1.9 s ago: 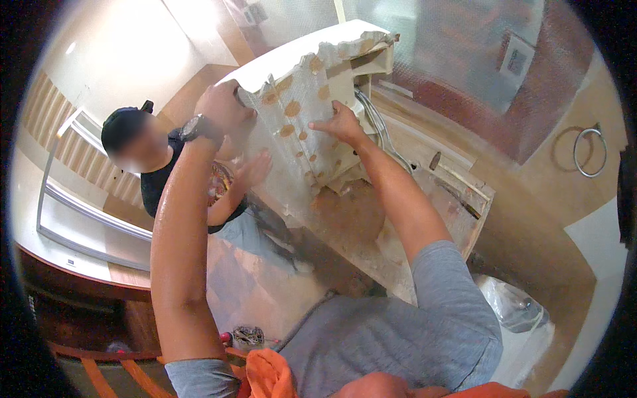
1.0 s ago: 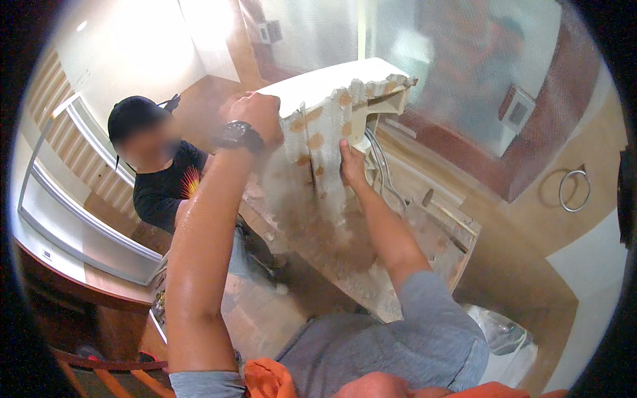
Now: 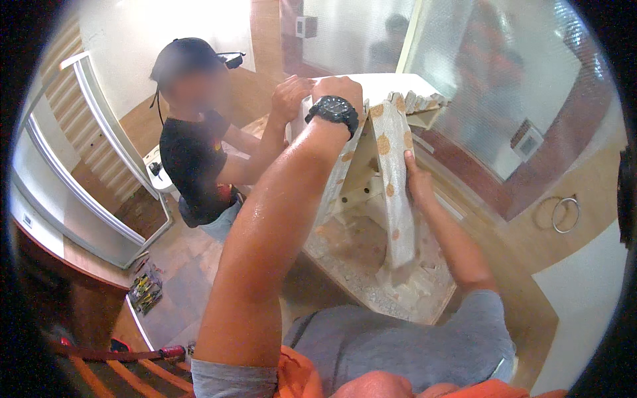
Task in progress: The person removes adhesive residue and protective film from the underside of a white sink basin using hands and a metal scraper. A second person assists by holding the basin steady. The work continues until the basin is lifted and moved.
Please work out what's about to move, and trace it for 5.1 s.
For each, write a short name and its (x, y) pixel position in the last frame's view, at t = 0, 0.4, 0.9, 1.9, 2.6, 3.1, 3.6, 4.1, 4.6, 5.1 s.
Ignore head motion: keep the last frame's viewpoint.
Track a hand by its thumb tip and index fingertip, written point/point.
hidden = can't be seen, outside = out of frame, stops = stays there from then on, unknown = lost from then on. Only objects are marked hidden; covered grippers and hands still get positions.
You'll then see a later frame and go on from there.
white ceramic sink basin: (358, 149) (359, 152) (358, 154) (359, 149) (374, 152) (372, 146) (375, 136) (369, 147) (362, 148) (348, 143)
long spotted tile strip: (395, 179) (435, 197) (467, 185) (506, 133) (467, 259) (446, 235) stops
left hand: (346, 101)/(343, 100) (353, 102)/(350, 101) (356, 101)/(352, 99) (358, 104)/(352, 102) (331, 119)/(330, 97) (317, 119)/(313, 95) (317, 117)/(313, 97) (318, 117)/(314, 93) (312, 114)/(306, 91) (306, 114)/(296, 90)
right hand: (408, 151)/(404, 174) (428, 143)/(436, 170) (430, 127)/(440, 155) (461, 100)/(486, 89) (463, 242)/(472, 262) (391, 255)/(402, 257) (390, 261)/(396, 251) (390, 229)/(394, 231) (333, 208)/(340, 199) (316, 209)/(323, 188)

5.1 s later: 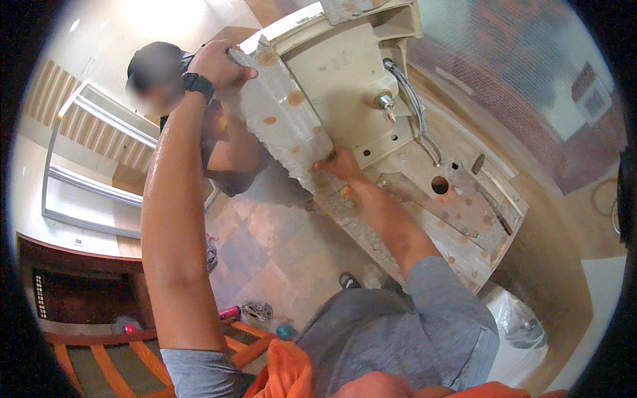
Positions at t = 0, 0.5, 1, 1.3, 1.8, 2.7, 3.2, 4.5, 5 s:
white ceramic sink basin: (333, 85) (331, 86) (335, 85) (335, 87) (336, 87) (336, 88) (336, 90) (348, 83) (350, 78)
broad jagged tile piece: (307, 154) (303, 153) (305, 152) (313, 149) (320, 154) (310, 151) (307, 151) (322, 150) (334, 129)
left hand: (249, 74)/(236, 50) (254, 74)/(235, 52) (253, 71)/(236, 46) (270, 71)/(239, 51) (261, 68)/(230, 53) (266, 66)/(234, 52) (271, 63)/(235, 48) (340, 23)/(322, 6) (406, 23)/(410, 17)
right hand: (317, 168)/(325, 142) (316, 167)/(327, 146) (318, 164)/(327, 138) (313, 162)/(321, 140) (309, 162)/(326, 142) (309, 158)/(324, 135) (305, 156)/(320, 136) (311, 158)/(324, 135) (302, 154)/(314, 133)

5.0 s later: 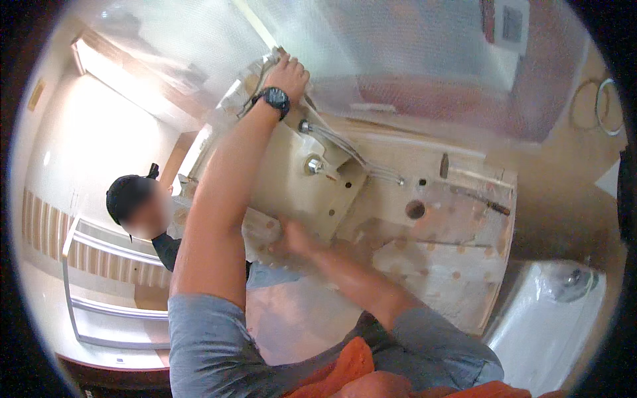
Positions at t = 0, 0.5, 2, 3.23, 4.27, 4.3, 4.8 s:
broad jagged tile piece: (264, 234) (256, 235) (262, 241) (263, 245) stops
left hand: (297, 80)/(299, 71) (307, 78)/(305, 71) (307, 71)/(304, 68) stops
right hand: (268, 248)/(272, 223) (270, 251)/(278, 225) (272, 255)/(284, 229) (273, 256)/(288, 233) (270, 259)/(290, 240) stops

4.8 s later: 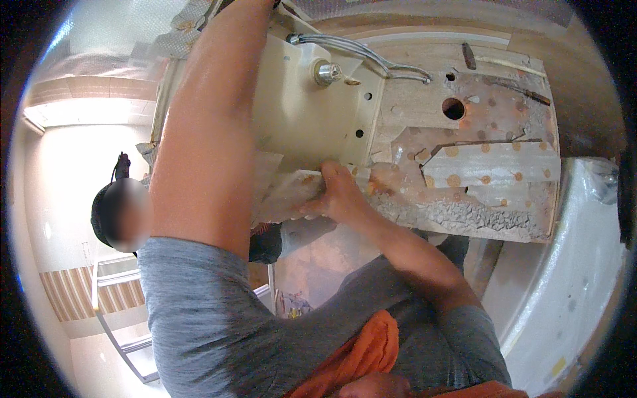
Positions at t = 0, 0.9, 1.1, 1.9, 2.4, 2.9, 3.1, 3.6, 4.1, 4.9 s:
white ceramic sink basin: (274, 95) (272, 96) (274, 97) (270, 110) (286, 116) (286, 119) (291, 119) (294, 121) (292, 120) (289, 119)
broad jagged tile piece: (293, 195) (293, 197) (294, 198) (308, 246) (493, 175) (510, 166) stops
small spotted tile shard: hidden hidden hidden (338, 193) (338, 193) (338, 193) (338, 193) (330, 201) (387, 222) (484, 144)
right hand: (304, 212)/(322, 177) (315, 201)/(313, 177) (310, 198)/(309, 173) (343, 264)/(331, 249) (504, 172)/(512, 166) (514, 171)/(526, 157) (424, 183)/(428, 154) (345, 203)/(340, 185) (400, 232)/(407, 220) (467, 154)/(476, 131)

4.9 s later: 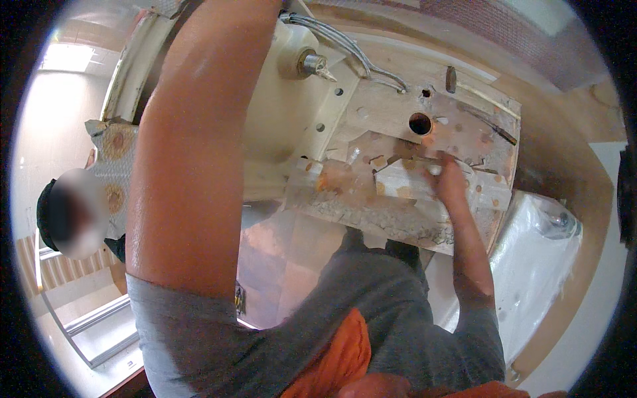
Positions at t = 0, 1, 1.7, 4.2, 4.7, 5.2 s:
white ceramic sink basin: (254, 99) (239, 103) (238, 97) hidden hidden (235, 97)
flat white tile shard: (301, 182) (290, 182) (332, 204) (449, 169) stops
small grey tile chip: hidden hidden hidden (298, 207) (284, 204) (287, 204)
right hand: (424, 172)/(438, 152) (300, 185)/(290, 157) (335, 212)/(347, 200) (296, 210)/(296, 215) (289, 200)/(281, 205) (289, 198)/(284, 204)

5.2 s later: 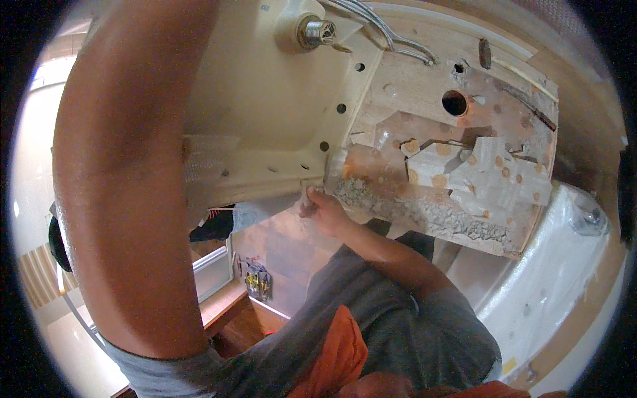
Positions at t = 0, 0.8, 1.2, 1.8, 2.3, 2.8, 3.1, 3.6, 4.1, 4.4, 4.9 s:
white ceramic sink basin: (239, 85) (237, 87) (240, 92) (252, 94) (251, 98) (244, 93) (241, 92) (259, 69) (241, 66) (224, 60) (222, 68)
small grey tile chip: (309, 197) (330, 191) (445, 147) (466, 155) (466, 155) hidden hidden hidden hidden hidden hidden
narrow tile fragment: hidden hidden (338, 162) (335, 169) (329, 174) (340, 171) (354, 192) (491, 183) hidden hidden hidden
right hand: (311, 190)/(306, 196) (323, 175)/(330, 183) (438, 143)/(452, 131) (344, 167)/(327, 153) (331, 170)/(327, 164) (348, 180)/(345, 174) (369, 204)/(364, 197) (494, 193)/(503, 192) (389, 128)/(395, 106) (299, 38)/outside (285, 33)/(297, 13)

